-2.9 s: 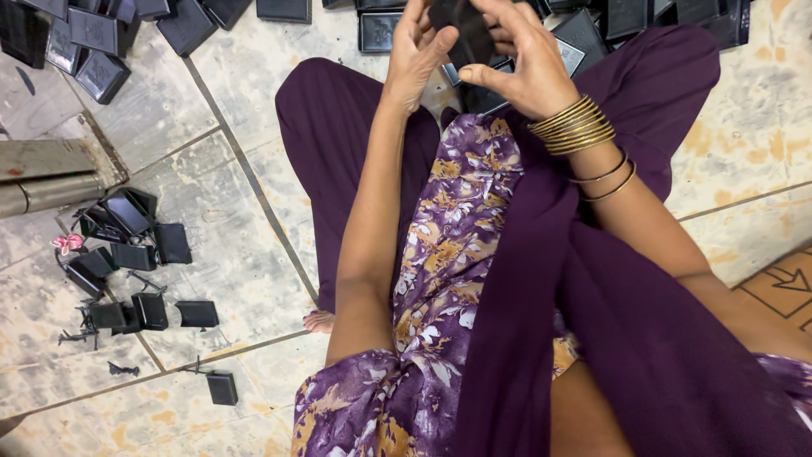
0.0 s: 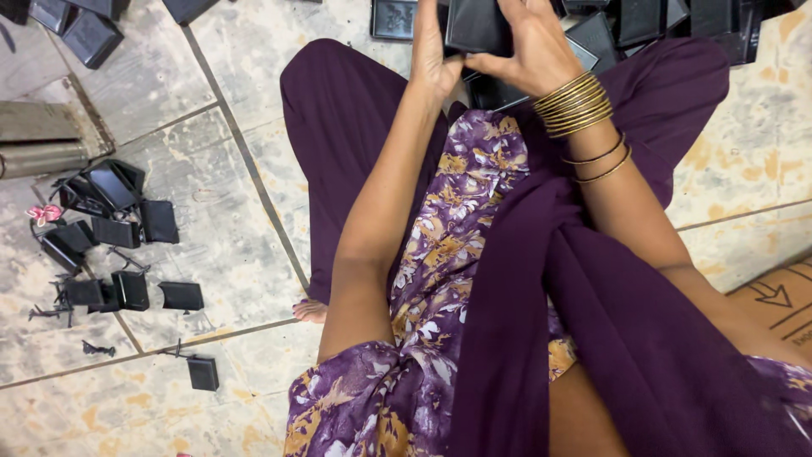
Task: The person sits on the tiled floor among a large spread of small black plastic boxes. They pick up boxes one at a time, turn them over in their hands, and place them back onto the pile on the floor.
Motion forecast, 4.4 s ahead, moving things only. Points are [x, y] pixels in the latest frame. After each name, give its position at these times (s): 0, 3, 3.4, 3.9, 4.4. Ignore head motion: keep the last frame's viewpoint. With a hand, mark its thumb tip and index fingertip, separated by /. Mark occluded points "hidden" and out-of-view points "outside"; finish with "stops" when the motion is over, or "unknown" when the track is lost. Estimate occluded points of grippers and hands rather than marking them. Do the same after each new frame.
black plastic box half: hidden [485, 42] [483, 27] [475, 18] [477, 1]
black plastic box half: hidden [557, 53] [512, 11] [500, 13] [504, 0]
left hand: outside [470, 39]/[465, 24] [472, 2]/outside outside outside
right hand: [475, 58]/outside [553, 70]/[580, 26] [496, 30]/outside [491, 8]/outside [489, 13]/outside

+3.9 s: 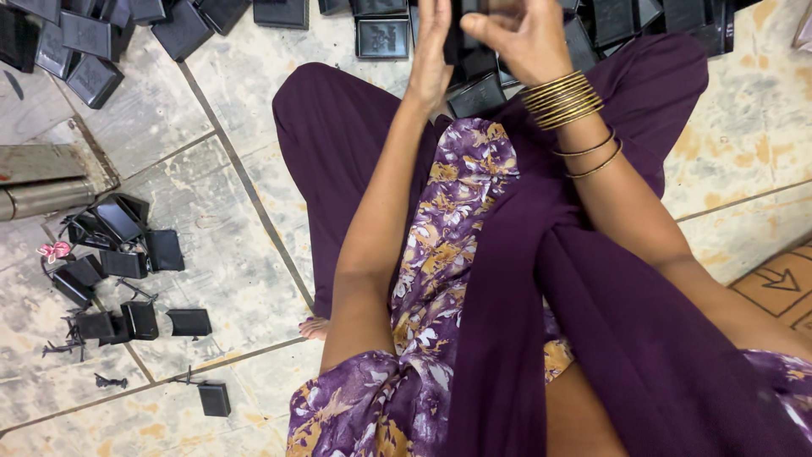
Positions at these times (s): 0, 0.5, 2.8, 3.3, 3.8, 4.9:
black plastic box half: [457, 32] [456, 16] [388, 2] [378, 22] [383, 5] [412, 22]
black plastic box half: hidden hidden hidden hidden outside [428, 9]
left hand: [440, 2]/outside [450, 3]/outside outside [334, 3]/outside outside outside
right hand: [470, 21]/[489, 4] [469, 26]/outside outside unknown

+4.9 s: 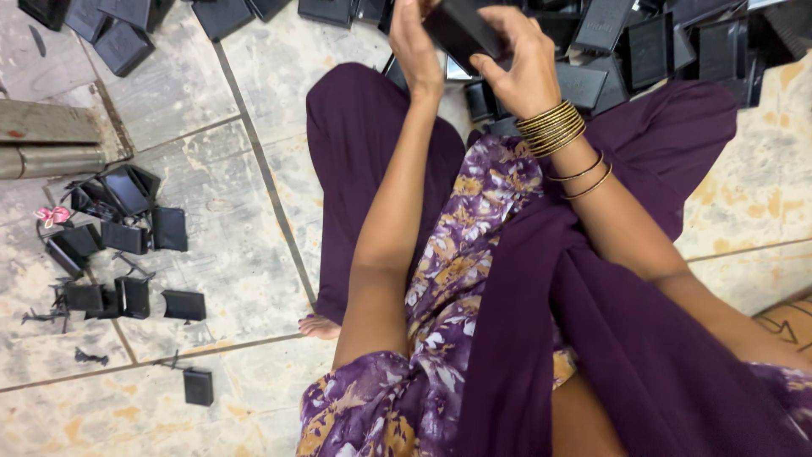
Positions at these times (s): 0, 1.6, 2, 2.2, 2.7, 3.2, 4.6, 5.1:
black plastic box half: [454, 36] [400, 29] [404, 23] [416, 20] [445, 16] [449, 20] hidden hidden
black plastic box half: hidden hidden hidden [456, 3] [473, 9] [468, 16] hidden hidden
left hand: outside [366, 5]/[396, 3] outside outside outside outside [319, 18]/outside [414, 62]/[415, 13]

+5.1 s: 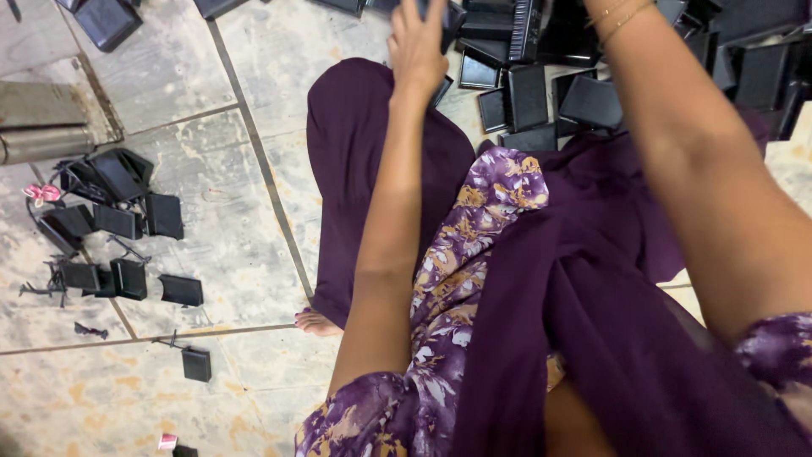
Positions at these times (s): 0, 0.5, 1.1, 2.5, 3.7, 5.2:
black plastic box half: [441, 20] [471, 12] outside [500, 28] [477, 56] hidden
black plastic box half: hidden hidden [614, 26] [526, 28] [490, 46] hidden
left hand: [427, 47]/outside [486, 31]/outside [450, 19]/outside outside outside/[442, 26] [412, 5]/[419, 25]

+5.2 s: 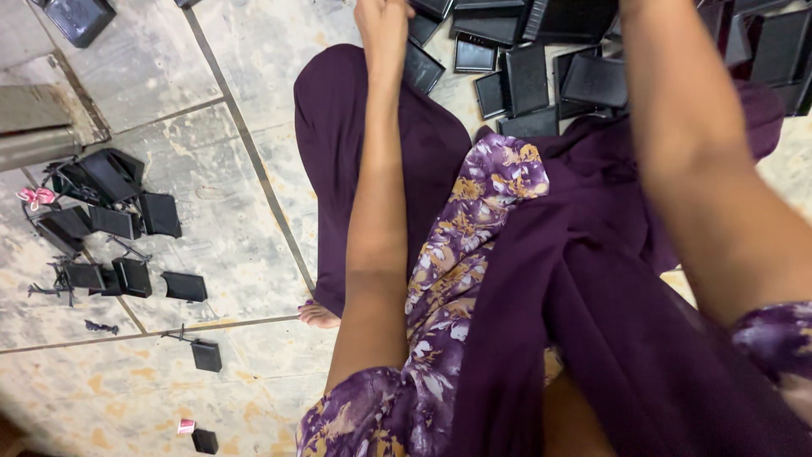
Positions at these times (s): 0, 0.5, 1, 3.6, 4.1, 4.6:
black plastic box half: hidden [621, 31] [570, 13] [480, 29] hidden hidden
black plastic box half: hidden hidden [516, 14] [468, 38] hidden hidden
black plastic box half: [422, 67] [422, 67] [422, 67] [422, 67] [422, 67] [405, 59]
left hand: outside/[410, 0] [532, 28]/outside outside outside outside outside

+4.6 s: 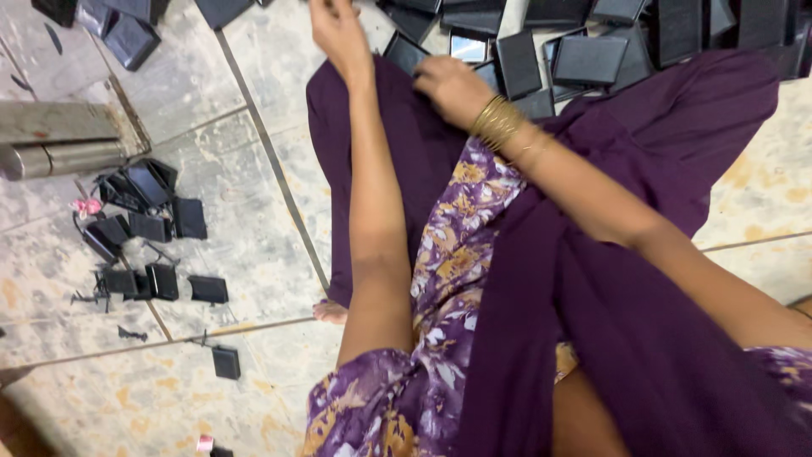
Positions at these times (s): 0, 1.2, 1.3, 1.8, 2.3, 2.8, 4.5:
black plastic box half: [405, 55] [438, 6] [466, 10] outside [473, 1] outside hidden

